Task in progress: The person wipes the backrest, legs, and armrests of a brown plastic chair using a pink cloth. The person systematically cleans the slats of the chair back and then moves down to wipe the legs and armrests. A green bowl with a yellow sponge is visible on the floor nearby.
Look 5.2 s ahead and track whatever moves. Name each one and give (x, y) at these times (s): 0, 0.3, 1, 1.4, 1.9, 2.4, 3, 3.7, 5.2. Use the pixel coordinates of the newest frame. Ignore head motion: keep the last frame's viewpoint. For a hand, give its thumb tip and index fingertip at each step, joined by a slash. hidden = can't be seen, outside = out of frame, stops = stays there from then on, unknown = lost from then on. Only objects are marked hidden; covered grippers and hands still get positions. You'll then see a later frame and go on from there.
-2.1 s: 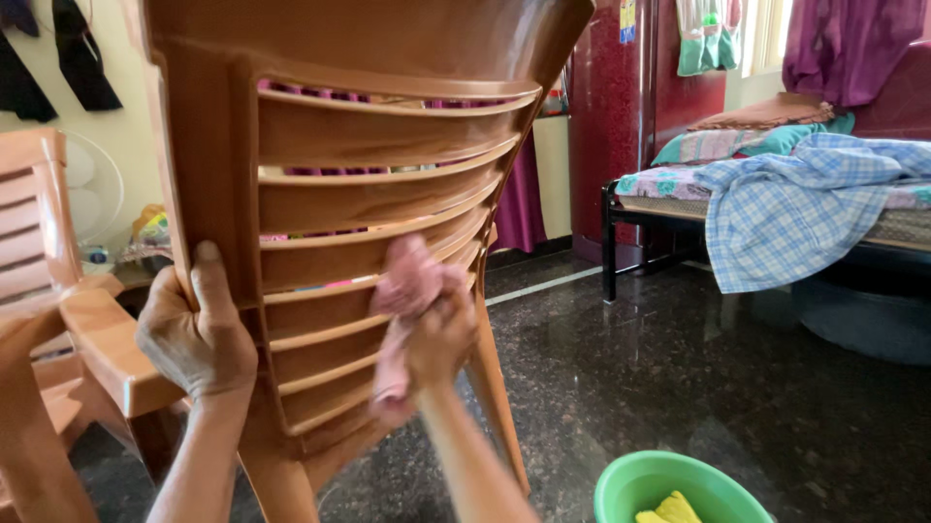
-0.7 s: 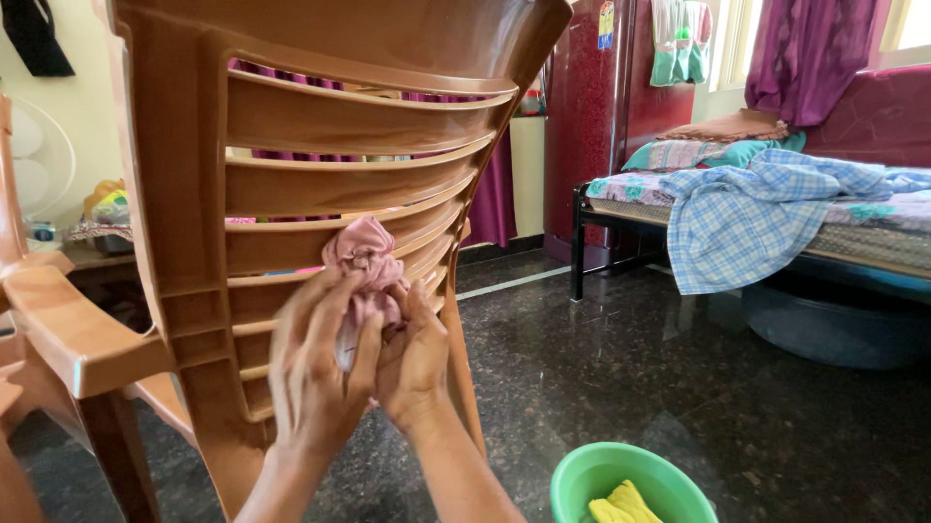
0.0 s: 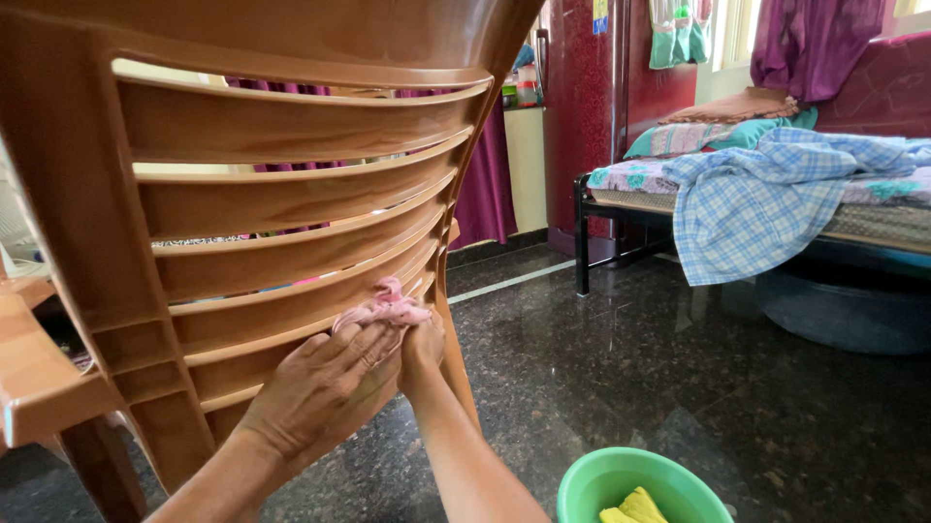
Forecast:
pink cloth: (384, 309) (395, 309) (422, 288) (436, 261) (435, 273) (431, 276) (431, 274) (433, 282) (429, 292)
brown plastic chair: (298, 276) (298, 276) (298, 276) (298, 276) (352, 280) (321, 302) (311, 306) (313, 302) (328, 285)
left hand: (369, 379)/(391, 330) (384, 377)/(402, 327) (428, 324)/(439, 290) (443, 296)/(441, 275) (435, 315)/(435, 288) (428, 327)/(438, 286) (431, 307)/(434, 284) (434, 321)/(438, 290) (416, 361)/(429, 300)
right hand: (412, 302)/(396, 302) (416, 312)/(401, 328) (414, 331)/(403, 342) (397, 331)/(402, 345) (436, 322)/(468, 310) (452, 265)/(449, 248) (452, 231)/(448, 232) (449, 240)/(428, 260) (455, 243)/(434, 248)

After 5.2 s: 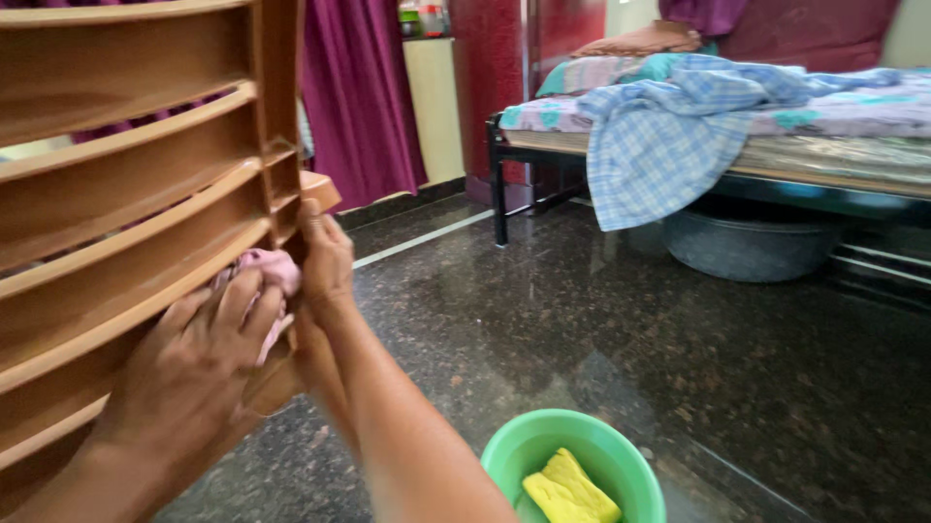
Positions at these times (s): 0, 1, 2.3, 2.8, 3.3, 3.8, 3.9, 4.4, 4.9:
pink cloth: (268, 276) (229, 313) (271, 304) (166, 365) (282, 302) (254, 348) (278, 323) (208, 399) (264, 348)
brown plastic chair: (138, 276) (70, 330) (56, 316) (15, 341) (46, 324) (100, 311) (102, 309) (103, 307) (95, 313)
left hand: (260, 372)/(267, 288) (224, 369)/(242, 306) (250, 354)/(266, 310) (98, 455)/(159, 364) (267, 356)/(284, 304) (216, 420)/(256, 354) (252, 381)/(279, 318) (162, 446)/(233, 386) (208, 405)/(272, 355)
right hand: (318, 205)/(292, 213) (297, 219)/(280, 222) (340, 215)/(319, 218) (300, 227)/(291, 239) (298, 219)/(282, 233) (304, 216)/(287, 220) stops

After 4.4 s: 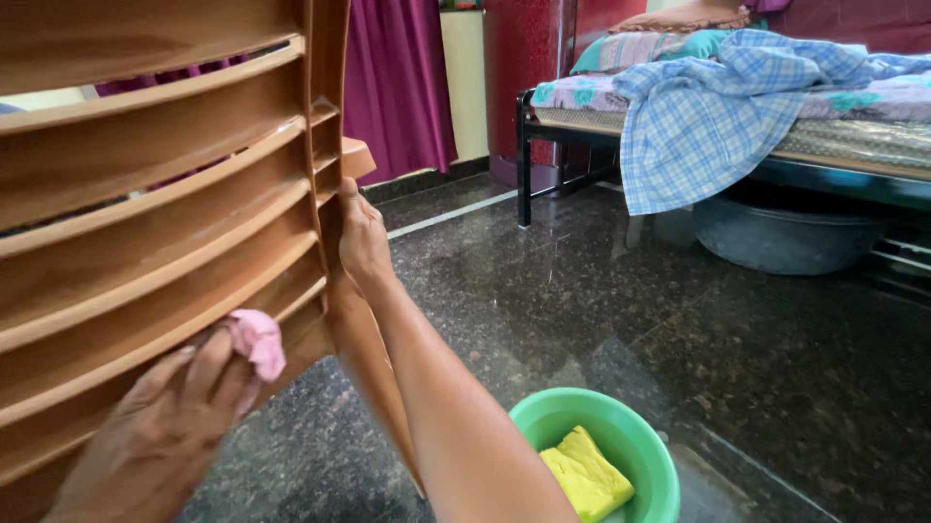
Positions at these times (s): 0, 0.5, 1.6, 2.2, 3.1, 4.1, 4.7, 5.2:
pink cloth: (256, 343) (308, 300) (314, 296) (257, 338) (281, 361) hidden (348, 325) (355, 332)
brown plastic chair: (160, 247) (152, 252) (159, 256) (150, 245) (130, 259) (148, 249) (179, 230) (181, 238)
left hand: (213, 384)/(280, 333) (254, 350)/(315, 307) (265, 343)/(310, 301) (223, 392)/(262, 333) (199, 400)/(247, 360) (337, 351)/(367, 309) (335, 341)/(352, 308) (334, 337)/(353, 316)
right hand: (352, 180)/(331, 181) (349, 178)/(328, 184) (352, 184)/(333, 189) (350, 181)/(331, 186) (348, 179)/(330, 183) (342, 180)/(324, 186) (338, 182)/(317, 194) (348, 186)/(319, 198)

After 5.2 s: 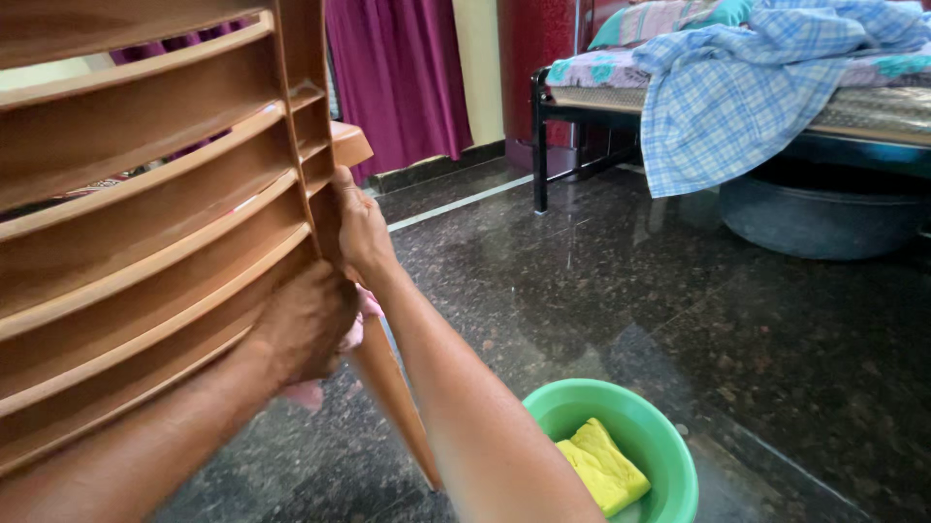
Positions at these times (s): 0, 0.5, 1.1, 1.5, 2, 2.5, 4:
pink cloth: (354, 325) (321, 335) (310, 190) (155, 206) (166, 203) (179, 215) outside
brown plastic chair: (160, 232) (94, 193) outside outside outside outside outside
left hand: (331, 331)/(351, 308) (322, 325)/(336, 292) (225, 243)/(198, 148) (85, 212)/(69, 149) outside outside outside
right hand: (341, 171)/(314, 185) (335, 167)/(317, 173) (323, 198)/(328, 165) (151, 236)/(110, 198) (170, 205)/(158, 232) (141, 234)/(87, 263) (44, 169)/(23, 144)

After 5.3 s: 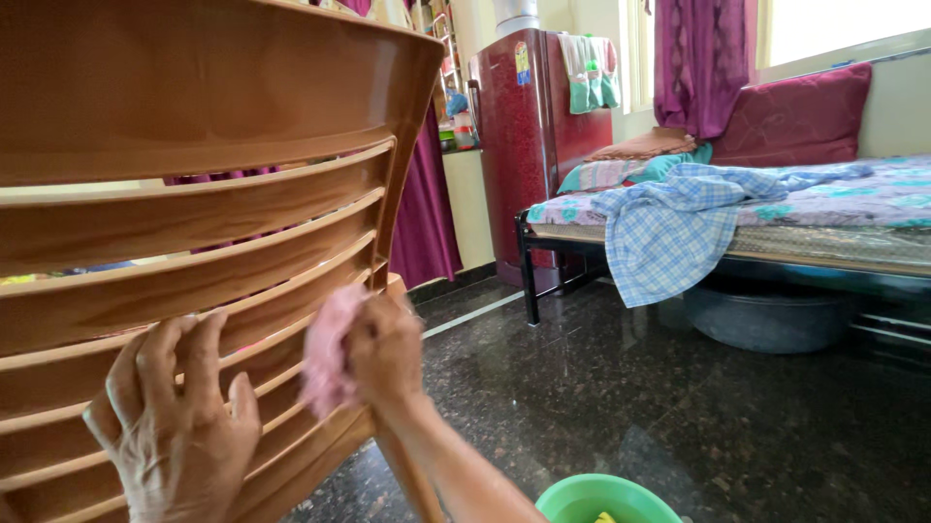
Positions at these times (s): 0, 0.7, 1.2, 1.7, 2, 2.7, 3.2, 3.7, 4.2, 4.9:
pink cloth: (332, 349) (397, 351) (350, 341) (328, 258) (332, 259) (404, 191) (374, 212) (394, 178) (331, 237) (329, 262)
brown plastic chair: (204, 341) (204, 344) (193, 347) (201, 349) (196, 342) (200, 333) (203, 322) (195, 331) (207, 335) (217, 338)
left hand: (243, 381)/(218, 315) (247, 377)/(218, 310) (251, 374)/(213, 306) (254, 376)/(217, 305) (255, 366)/(212, 294) (251, 363)/(218, 290) (256, 361)/(216, 282) (252, 366)/(211, 290) (260, 368)/(227, 295) (258, 374)/(233, 306)
right hand: (377, 311)/(370, 316) (399, 293)/(396, 285) (379, 281)/(365, 277) (368, 227)/(326, 242) (347, 276)/(323, 262) (365, 166)/(369, 159) (378, 217)/(375, 189) (373, 188)/(360, 158) (280, 255)/(258, 247) (319, 244)/(326, 223)

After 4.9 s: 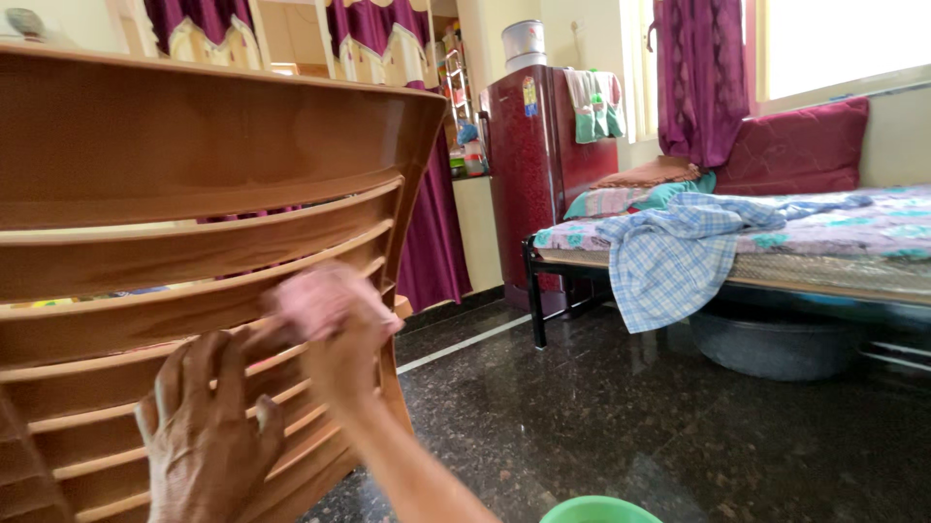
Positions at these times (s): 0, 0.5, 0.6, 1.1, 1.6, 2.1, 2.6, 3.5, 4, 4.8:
pink cloth: (329, 299) (270, 406) (296, 391) (371, 419) (297, 491) (385, 443) (368, 454) (363, 457) (303, 472) (357, 452)
brown plastic chair: (225, 370) (230, 397) (232, 382) (252, 378) (239, 402) (250, 415) (250, 415) (225, 407) (162, 381) (180, 400)
left hand: (264, 403)/(242, 341) (265, 438)/(251, 363) (255, 432)/(246, 360) (232, 448)/(251, 387) (258, 504)/(249, 433) outside/(281, 475) outside/(283, 489) outside outside outside/(208, 516)
right hand: (319, 283)/(326, 264) (259, 410)/(264, 379) (283, 399)/(290, 375) (373, 426)/(370, 402) (310, 472)/(308, 455) (389, 437)/(383, 427) (368, 453)/(367, 440) (369, 462)/(366, 427) (321, 460)/(308, 426) (339, 443)/(329, 421)

